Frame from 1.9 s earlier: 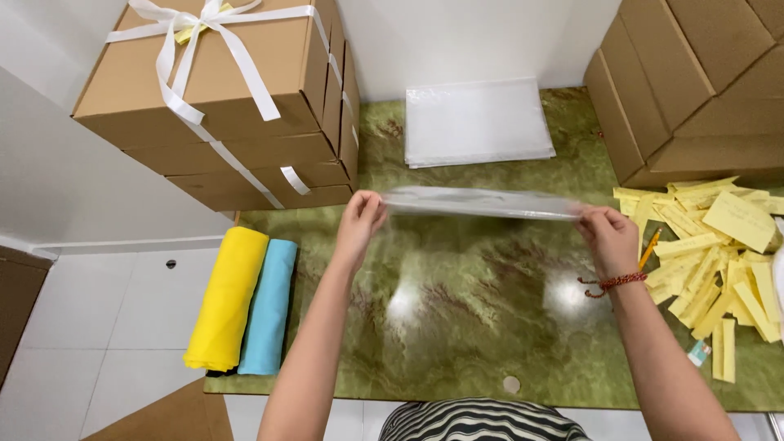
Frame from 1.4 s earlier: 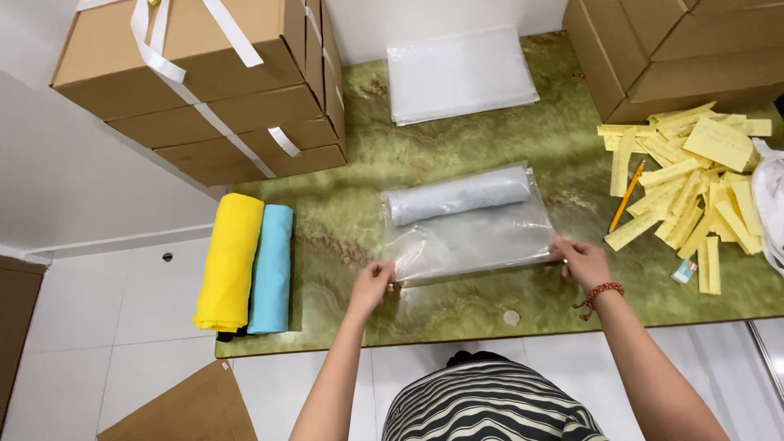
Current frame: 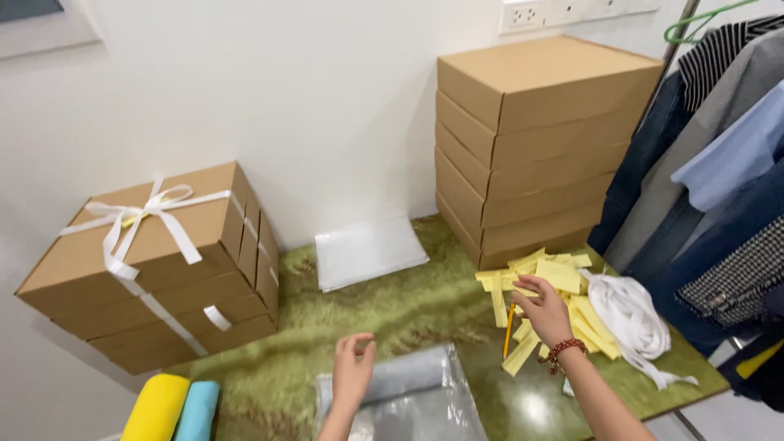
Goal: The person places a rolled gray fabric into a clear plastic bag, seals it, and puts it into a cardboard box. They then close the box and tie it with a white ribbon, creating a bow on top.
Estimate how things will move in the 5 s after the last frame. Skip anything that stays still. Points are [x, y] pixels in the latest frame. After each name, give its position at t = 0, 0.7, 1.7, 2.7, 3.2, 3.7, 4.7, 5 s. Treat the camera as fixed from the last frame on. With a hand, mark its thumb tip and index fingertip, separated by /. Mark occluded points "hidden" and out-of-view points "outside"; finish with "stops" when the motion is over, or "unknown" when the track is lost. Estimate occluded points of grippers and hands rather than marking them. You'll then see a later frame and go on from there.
brown cardboard mailer box: [541, 78] [541, 78] [564, 65] [350, 253] [360, 273] [363, 279] [341, 269] [338, 240]
left hand: [372, 345]/[373, 338] [511, 174]/[520, 142] [493, 84]/[514, 54] [298, 324]/[292, 280] [314, 346]/[308, 306] [326, 349]/[316, 307] [282, 215]/[284, 202] [279, 172]/[281, 155]
right hand: [513, 293]/[518, 279] [543, 165]/[549, 143] [534, 173]/[542, 154] [449, 259]/[447, 264] [454, 278]/[460, 288] [476, 284]/[468, 291] [445, 298]/[459, 293] [453, 302]/[453, 288]

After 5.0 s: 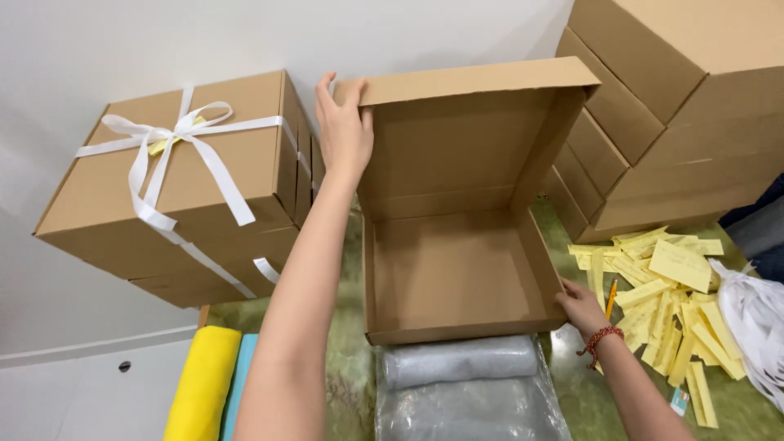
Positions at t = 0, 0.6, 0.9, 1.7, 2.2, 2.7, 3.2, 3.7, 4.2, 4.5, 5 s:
clear plastic bag with rolled gray fabric: [468, 392] [468, 392] [468, 392] [474, 384] [472, 390] [474, 348] [467, 254] [459, 279] [457, 271] [451, 275] [451, 275]
brown cardboard mailer box: [456, 239] [440, 198] [441, 215] [444, 278] [444, 278] [444, 278] [444, 278] [444, 278] [444, 278] [433, 191] [434, 209]
left hand: [360, 111]/[365, 85] [385, 190]/[357, 148] [383, 236]/[369, 215] [392, 346]/[379, 350] [404, 373]/[381, 356] [394, 343]/[363, 319] [396, 228]/[381, 236] [405, 259]/[393, 246] [392, 250]/[391, 236] [372, 297]/[356, 278] [363, 303]/[354, 285]
right hand: [556, 298]/[554, 277] [544, 278]/[547, 263] [541, 283]/[547, 276] [526, 342]/[538, 351] [522, 366]/[539, 365] [533, 318]/[547, 312] [523, 213]/[531, 210] [484, 236]/[503, 230] [526, 186]/[529, 173] [512, 141]/[521, 126] [524, 173]/[532, 156]

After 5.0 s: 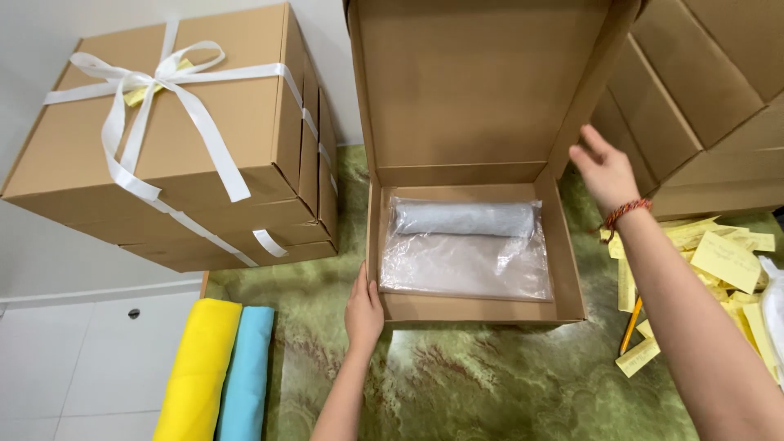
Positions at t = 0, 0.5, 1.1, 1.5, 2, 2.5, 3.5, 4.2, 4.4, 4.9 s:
brown cardboard mailer box: [468, 196] [493, 222] [495, 335] [493, 337] [479, 287] [470, 281] [477, 248] [493, 288] [490, 289] [494, 276]
left hand: [372, 283]/[362, 262] [344, 251]/[338, 231] [343, 285]/[346, 252] [360, 298]/[362, 280] [378, 314]/[360, 303] [379, 299]/[367, 283] [342, 249]/[364, 235] [280, 249]/[317, 215] [268, 248]/[317, 207] [268, 244]/[307, 204]
right hand: [571, 149]/[583, 128] [602, 198]/[614, 177] [615, 294]/[635, 293] [631, 350]/[630, 311] [601, 350]/[584, 331] [556, 381]/[581, 299] [610, 255]/[603, 225] [686, 248]/[636, 237] [733, 246]/[655, 234] [739, 261]/[622, 208]

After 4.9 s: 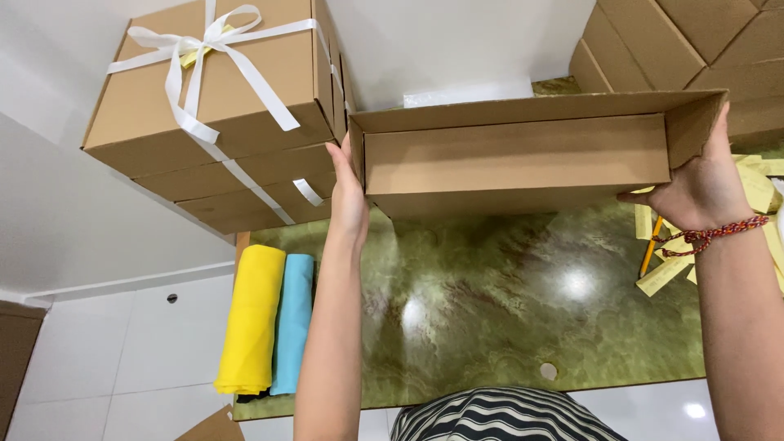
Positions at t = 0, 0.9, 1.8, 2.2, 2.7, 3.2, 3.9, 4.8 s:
brown cardboard mailer box: [521, 157] [504, 165] [490, 214] [486, 217] [487, 227] [496, 233] stops
left hand: [327, 147]/[350, 128] [375, 169]/[353, 138] [413, 265]/[391, 259] [410, 268]/[389, 264] [536, 252]/[537, 240] outside outside outside
right hand: [730, 100]/[631, 98] [643, 141]/[654, 109] [591, 257]/[596, 249] [595, 262]/[597, 260] [622, 287]/[612, 277] outside outside outside

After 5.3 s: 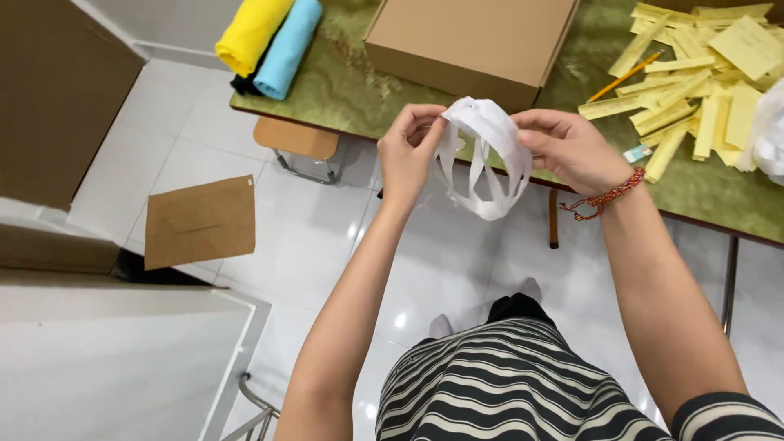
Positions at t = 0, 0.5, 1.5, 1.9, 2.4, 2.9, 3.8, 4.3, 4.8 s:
white ribbon: [486, 147] [401, 199] [407, 181] [397, 149] [382, 165] [396, 162] [437, 170] [449, 149] [467, 67]
left hand: [443, 120]/[443, 109] [384, 177]/[380, 170] [369, 145]/[379, 136] [351, 131]/[358, 110] [372, 131]/[375, 118] [369, 127]/[367, 134] [419, 153]/[405, 179] [377, 147]/[368, 159] [370, 60]/[357, 68]
right hand: [516, 137]/[504, 125] [435, 160]/[434, 149] [429, 173]/[427, 158] [493, 140]/[501, 146] [456, 206]/[475, 179] [450, 181]/[462, 195] [448, 144]/[471, 165] [525, 144]/[550, 165] [573, 70]/[575, 90]

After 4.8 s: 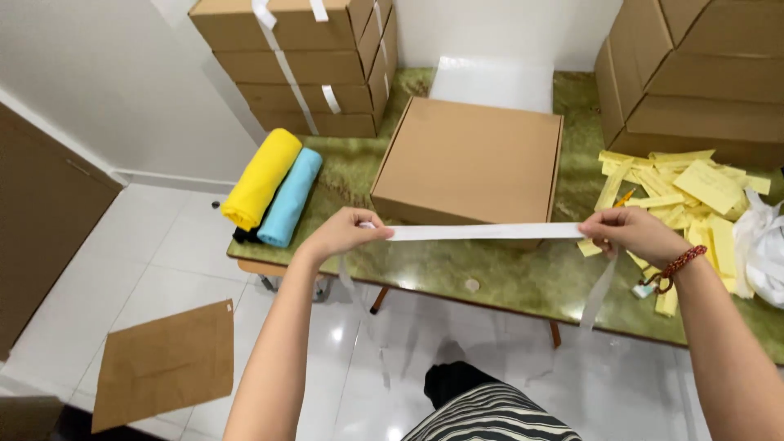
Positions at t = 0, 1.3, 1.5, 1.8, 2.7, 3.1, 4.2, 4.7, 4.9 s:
brown cardboard mailer box: [472, 165] [472, 165] [472, 165] [471, 170] [472, 187] [474, 155] [461, 133] [464, 119] [471, 119]
white ribbon: [484, 232] [472, 165] [470, 170] [472, 174] [475, 178] [543, 229] [536, 233] [527, 229] [524, 227]
left hand: [393, 233]/[379, 240] [386, 151]/[388, 152] [386, 156]/[388, 160] [385, 159]/[390, 163] [377, 176]/[379, 180] [367, 164]/[365, 156] [366, 164]/[370, 168] [373, 156]/[372, 164] [376, 168]/[375, 175]
right hand: [580, 229]/[585, 245] [559, 176]/[561, 179] [556, 182]/[557, 185] [560, 193]/[557, 194] [558, 196]/[558, 196] [557, 171]/[561, 167] [574, 185]/[563, 187] [555, 172]/[553, 174] [556, 170]/[556, 172]

